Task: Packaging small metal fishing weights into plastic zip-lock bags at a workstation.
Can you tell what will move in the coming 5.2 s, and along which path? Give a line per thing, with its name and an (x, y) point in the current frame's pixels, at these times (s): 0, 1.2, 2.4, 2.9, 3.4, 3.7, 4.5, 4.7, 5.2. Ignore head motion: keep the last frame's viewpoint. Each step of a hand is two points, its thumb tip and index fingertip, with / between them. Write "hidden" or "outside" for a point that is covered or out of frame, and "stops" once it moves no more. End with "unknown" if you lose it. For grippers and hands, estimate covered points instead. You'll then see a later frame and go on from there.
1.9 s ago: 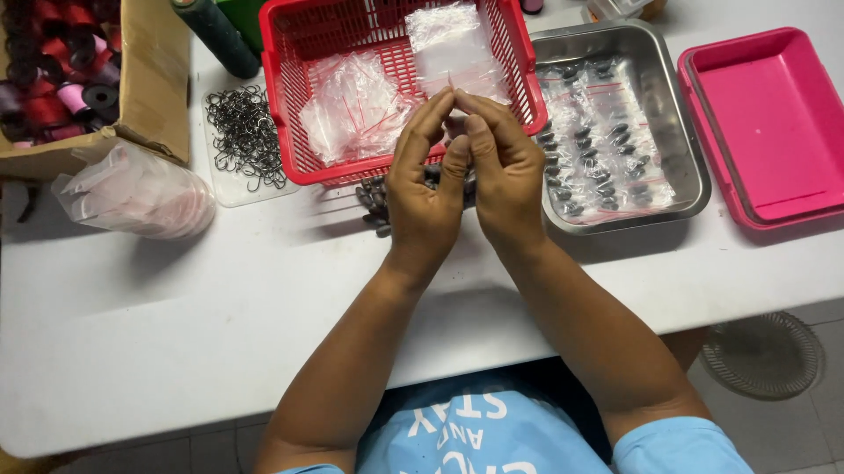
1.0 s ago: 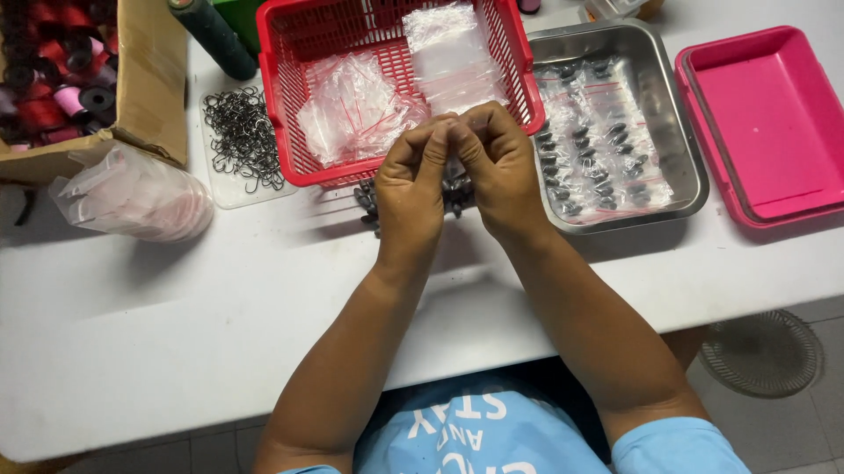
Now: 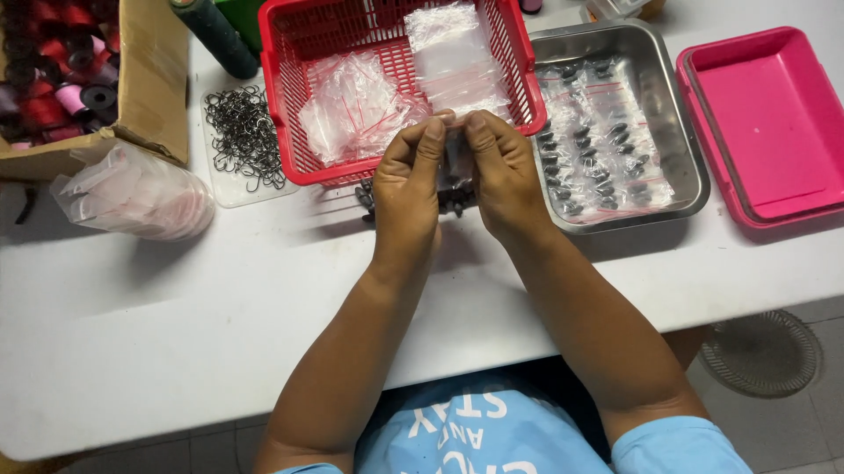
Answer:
small clear zip-lock bag of fishing weights: (456, 150) (443, 156) (512, 122) (500, 123) (514, 127) (500, 135) (507, 46) (493, 178) (467, 118)
left hand: (435, 126)/(447, 120) (406, 117)/(445, 129) (487, 156)/(486, 143) (495, 164)/(490, 144) (501, 161)/(503, 152) (495, 163)/(495, 150) (527, 207)/(517, 212) (563, 272)/(549, 280) (549, 272)/(528, 285)
right hand: (477, 108)/(457, 122) (475, 127)/(451, 160) (550, 80)/(511, 100) (534, 81)/(497, 98) (500, 156)/(496, 120) (506, 154)/(506, 149) (518, 50)/(499, 56) (506, 168)/(507, 167) (463, 118)/(451, 115)

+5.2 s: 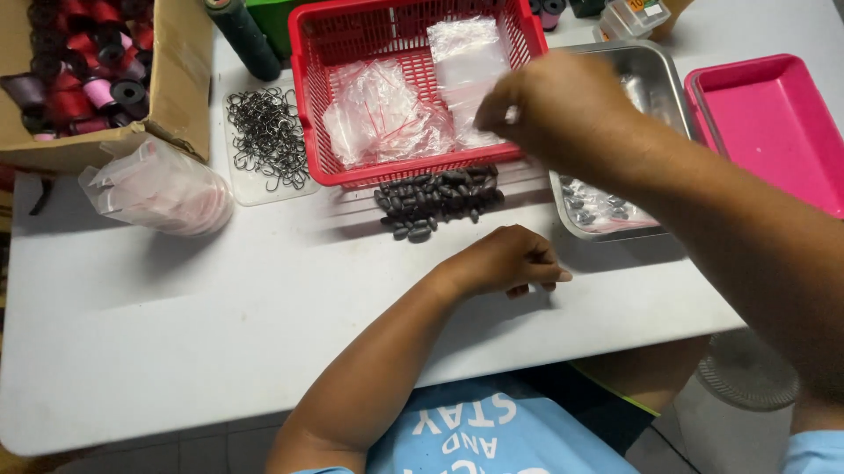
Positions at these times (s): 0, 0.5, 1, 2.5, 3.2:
small clear zip-lock bag of fishing weights: (493, 126) (472, 130) (481, 202) (519, 164) (534, 147)
left hand: (566, 278)/(545, 290) (567, 281)/(547, 292) (556, 278)/(546, 284) (532, 182)/(534, 181) (514, 160)/(517, 155)
right hand: (489, 127)/(478, 123) (481, 133)/(472, 127) (483, 212)/(475, 211) (529, 155)/(525, 165) (528, 153)/(534, 164)

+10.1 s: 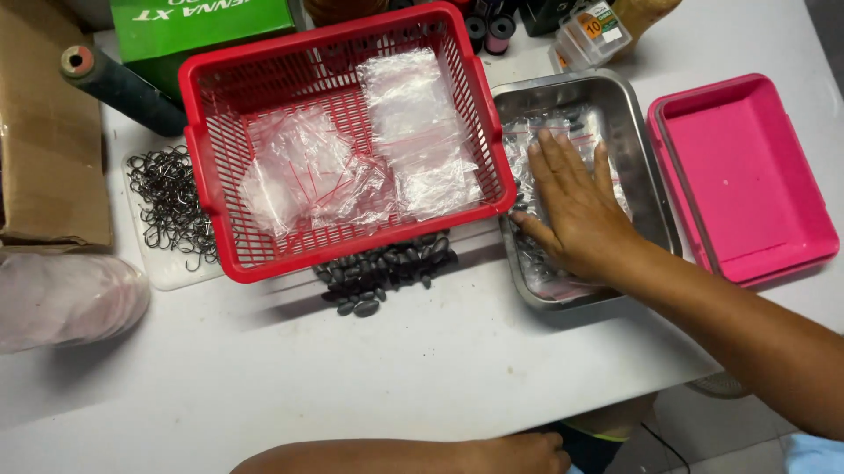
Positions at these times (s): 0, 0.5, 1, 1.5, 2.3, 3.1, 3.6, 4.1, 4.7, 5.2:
left hand: (542, 465)/(538, 464) outside/(556, 461) outside/(555, 456) outside (450, 162)/(493, 164) (423, 107)/(464, 107) (407, 92)/(447, 98) (409, 103)/(449, 112) (361, 114)/(397, 115) (394, 172)/(417, 164)
right hand: (515, 215)/(530, 144) (512, 205)/(515, 142) (510, 220)/(502, 164) (565, 194)/(562, 127) (359, 427)/(376, 410) (331, 421)/(334, 403) outside (341, 458)/(336, 433) outside (321, 399)/(296, 365)

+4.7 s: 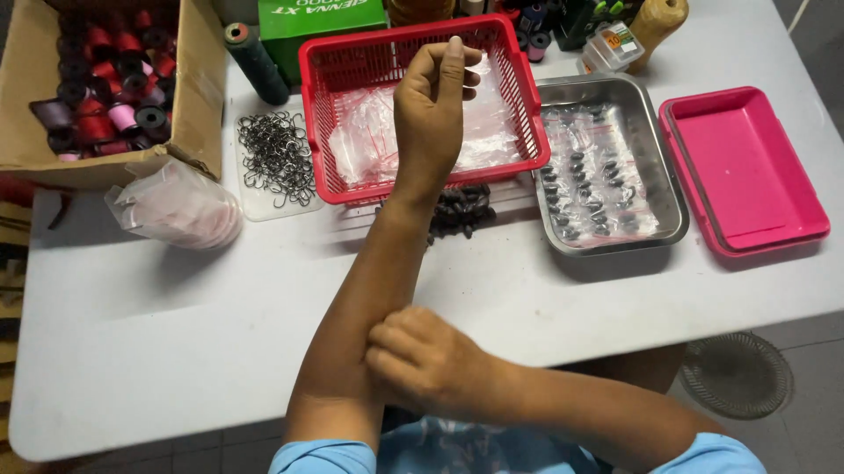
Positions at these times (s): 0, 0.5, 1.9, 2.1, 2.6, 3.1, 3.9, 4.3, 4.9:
left hand: (455, 50)/(476, 60) (474, 92)/(486, 96) (445, 235)/(452, 236) (459, 232)/(466, 230) (461, 227)/(465, 230) (449, 242)/(462, 251) (472, 178)/(479, 161) (471, 235)/(477, 144) (356, 207)/(322, 89)
right hand: (370, 380)/(369, 355) (393, 279)/(382, 239) (519, 170)/(549, 129) (519, 171)/(543, 130) (518, 171)/(535, 135) (518, 170)/(531, 139) (524, 168)/(514, 114) (531, 154)/(482, 73) (407, 228)/(395, 212)

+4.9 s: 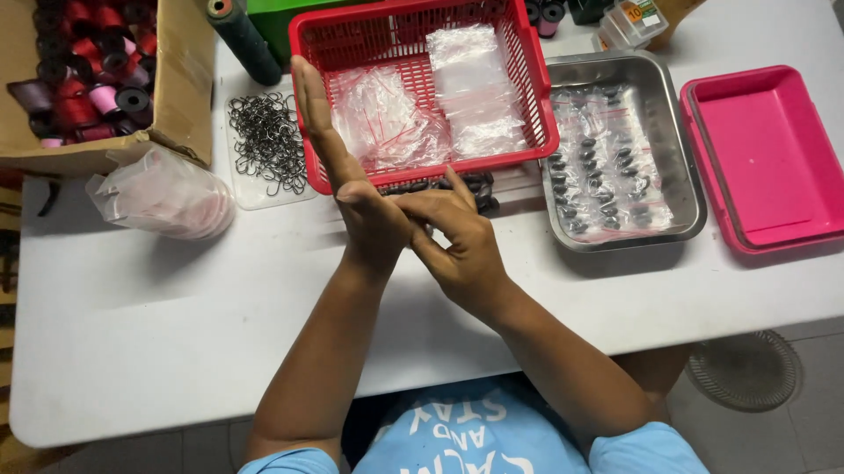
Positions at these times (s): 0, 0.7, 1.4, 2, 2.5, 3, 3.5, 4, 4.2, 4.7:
dark oval metal fishing weight: hidden hidden hidden (454, 146) (441, 156) (440, 159) (439, 159) (440, 159) (442, 158) (445, 165)
left hand: (343, 208)/(307, 73) (454, 189)/(460, 178) (460, 143)/(459, 130) (455, 139)/(460, 129) (453, 151)/(438, 147) (452, 158)/(438, 150) (453, 158)/(437, 150) (451, 157)/(441, 149) (451, 156)/(448, 144) (453, 159)/(455, 147)
right hand: (404, 224)/(390, 207) (448, 188)/(454, 171) (465, 182)/(446, 167) (414, 223)/(417, 210) (429, 203)/(482, 153) (427, 195)/(474, 145) (423, 192)/(469, 137) (421, 196)/(463, 135) stops

